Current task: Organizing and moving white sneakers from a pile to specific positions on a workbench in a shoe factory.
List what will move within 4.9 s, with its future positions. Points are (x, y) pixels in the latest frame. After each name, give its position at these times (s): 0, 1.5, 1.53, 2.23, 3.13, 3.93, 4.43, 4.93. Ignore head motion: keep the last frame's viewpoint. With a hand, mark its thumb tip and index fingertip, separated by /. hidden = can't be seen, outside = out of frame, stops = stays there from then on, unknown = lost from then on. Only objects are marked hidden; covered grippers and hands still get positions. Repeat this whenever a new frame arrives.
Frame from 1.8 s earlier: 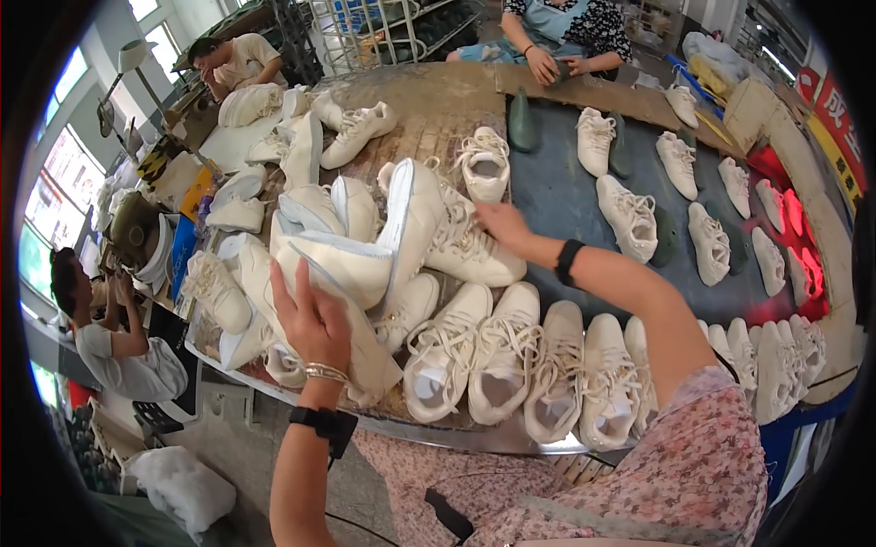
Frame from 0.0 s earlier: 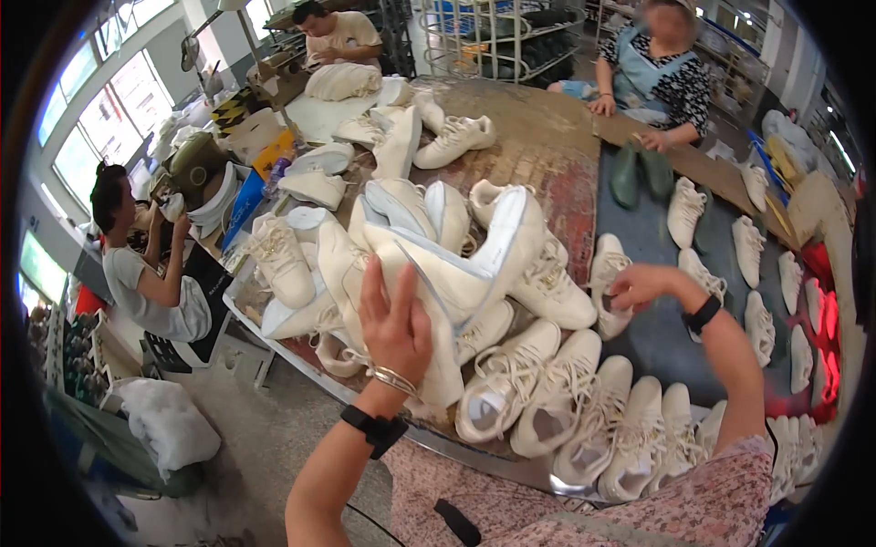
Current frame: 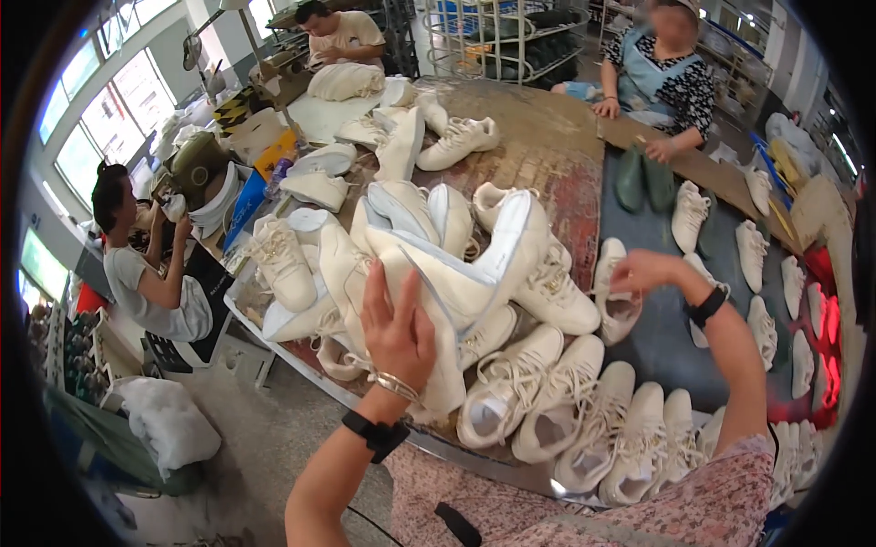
white lace-up sneaker: (616, 290) (629, 302) (629, 302) (629, 302) (635, 300) (649, 299) stops
white lace-up sneaker: (458, 142) (616, 183) (617, 184) (626, 178) (626, 178) (643, 165) (696, 343) (696, 343)
left hand: (416, 311)/(415, 271) (391, 329)/(389, 285) (392, 329)/(388, 285) (394, 319)/(388, 278) (390, 306)/(384, 267) (402, 320)/(378, 282) (408, 314)/(407, 272) (433, 295)/(425, 257)
right hand: (613, 294)/(614, 286) (630, 177)/(630, 166) (633, 175)/(635, 165) (632, 219)/(636, 208) (648, 293)/(640, 284) (618, 201)/(636, 174) (598, 224)/(589, 210) outside/(851, 347)

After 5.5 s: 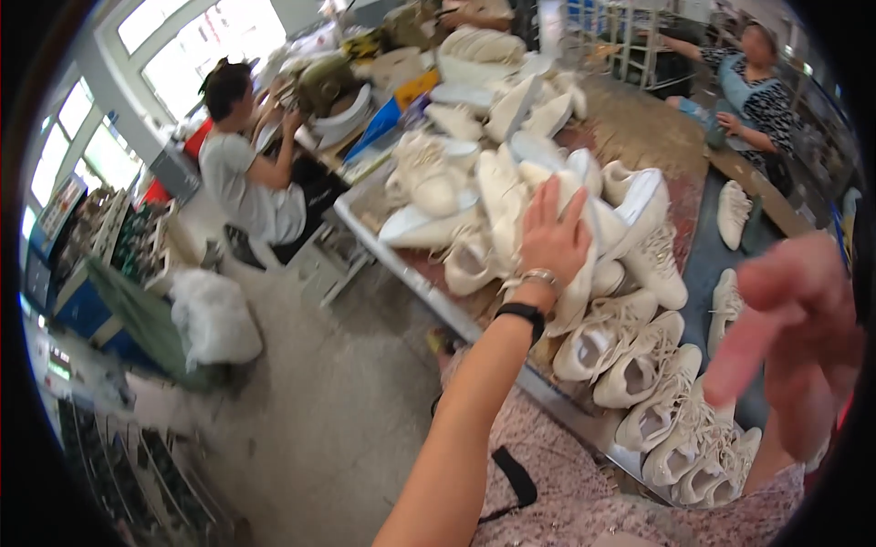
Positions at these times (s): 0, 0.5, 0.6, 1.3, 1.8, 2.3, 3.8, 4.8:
left hand: (584, 222)/(589, 188) (580, 230)/(584, 195) (589, 228)/(594, 192) (573, 223)/(577, 189) (581, 228)/(587, 192) (580, 233)/(588, 198) (566, 233)/(575, 198) (571, 233)/(580, 199)

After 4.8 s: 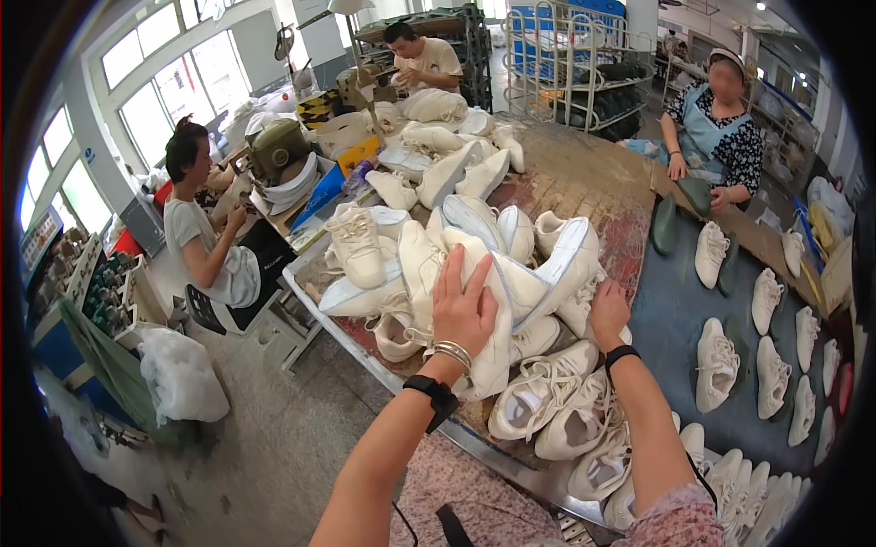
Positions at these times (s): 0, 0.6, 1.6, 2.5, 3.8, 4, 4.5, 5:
white lace-up sneaker: (561, 269) (561, 269) (561, 269) (565, 257) (667, 236) (679, 238) stops
white lace-up sneaker: (483, 176) (483, 176) (483, 176) (483, 176) (483, 176) (483, 176) (478, 175) (624, 235)
left hand: (484, 293)/(487, 258) (473, 293)/(476, 259) (480, 292)/(484, 258) (472, 300)/(479, 263) (473, 314)/(482, 279) (478, 314)/(488, 277) (497, 324)/(497, 286) (469, 301)/(479, 266)
right hand: (600, 285)/(605, 286) (594, 286)/(599, 287) (599, 285)/(602, 285) (541, 288)/(531, 295) (654, 242)/(668, 235) (597, 202)/(602, 191) (470, 181)/(495, 167) (647, 257)/(641, 242)

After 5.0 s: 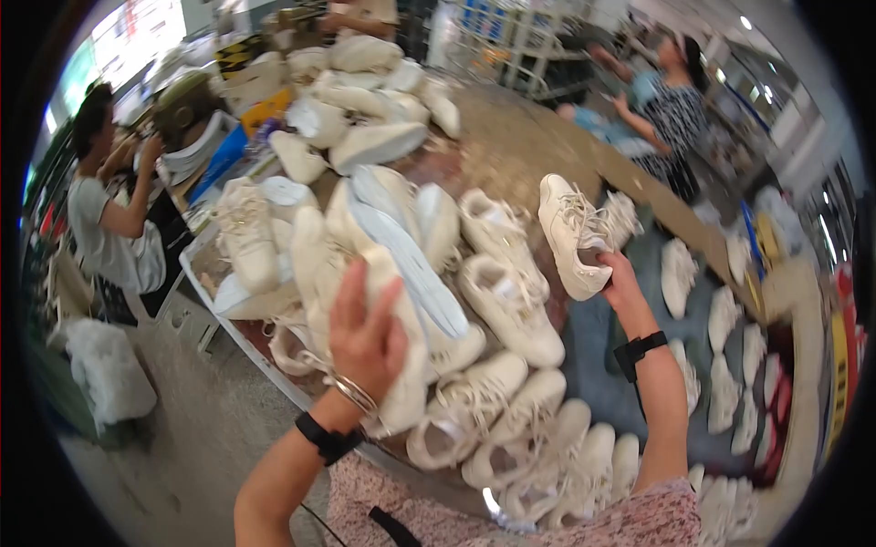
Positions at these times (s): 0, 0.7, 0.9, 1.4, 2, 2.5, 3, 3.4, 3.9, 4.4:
white lace-up sneaker: (574, 237) (626, 372) stops
white lace-up sneaker: (393, 342) (393, 342) (393, 342) (393, 342) (393, 342) (393, 342) (393, 342) (423, 360) (390, 366) (404, 360)
left hand: (381, 323)/(392, 282) (381, 313)/(391, 272) (393, 306)/(400, 266) (405, 303)/(411, 266) (412, 300)/(411, 261) (417, 296)/(412, 254) (416, 300)/(413, 253) (437, 312)/(441, 269) (348, 313)/(350, 290) (372, 394)/(394, 351)
right hand: (593, 258)/(587, 238) (626, 339)/(633, 330) (629, 338)/(645, 330) (630, 350)/(650, 333) (429, 324)/(442, 291) (437, 315)/(455, 280) (434, 316)/(451, 285) (439, 316)/(454, 287) (433, 321)/(446, 291) (430, 326)/(445, 292)

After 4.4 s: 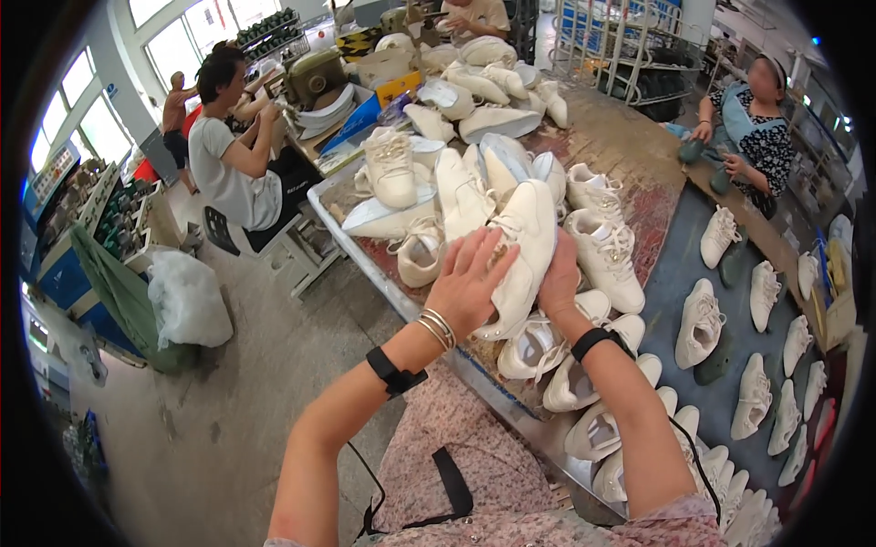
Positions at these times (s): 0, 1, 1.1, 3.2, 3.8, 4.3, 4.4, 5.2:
white lace-up sneaker: (517, 257) (475, 178) (482, 172) (553, 222) stops
white lace-up sneaker: (498, 173) (551, 190) (555, 190) (611, 259) (625, 238) (631, 226) (635, 211) (692, 197)
white lace-up sneaker: (463, 198) hidden hidden (458, 191) (466, 198) (497, 215) (484, 220) (505, 192)
left hand: (482, 292)/(511, 248) (440, 196)/(462, 151) (448, 191)/(471, 146) (476, 220)/(487, 203) (489, 214)/(493, 204) (504, 190)/(495, 169) (490, 198)/(482, 178) (477, 209)/(486, 185)
right hand: (536, 253)/(551, 225) (543, 241)/(556, 230) (545, 243)/(553, 235) (629, 317)/(627, 274) (646, 288)/(648, 268) (642, 265)/(634, 268) (647, 253)/(644, 257) (682, 224)/(693, 222)

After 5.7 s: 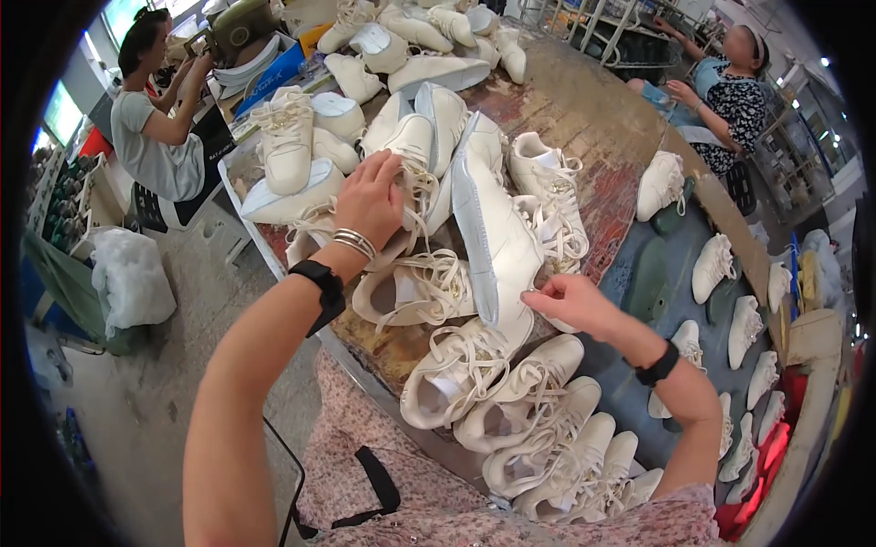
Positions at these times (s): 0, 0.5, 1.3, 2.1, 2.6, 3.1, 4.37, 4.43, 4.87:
white lace-up sneaker: (495, 239) (548, 261) (637, 302) stops
white sneaker with gold buckle: (550, 253) (552, 255) (554, 258) (477, 183) (481, 177) stops
white lace-up sneaker: (404, 178) (406, 180) (410, 178) (389, 168) stops
left hand: (393, 187)/(398, 159) (393, 185)/(397, 156) (404, 186)/(404, 156) (420, 190)/(415, 160) (413, 208)/(400, 168) (431, 188)/(398, 150) unknown
right hand: (530, 311)/(541, 313) (538, 299)/(553, 281) (555, 291)/(585, 239) (467, 235)/(525, 208) (464, 223)/(519, 199) (470, 221)/(524, 199) stops

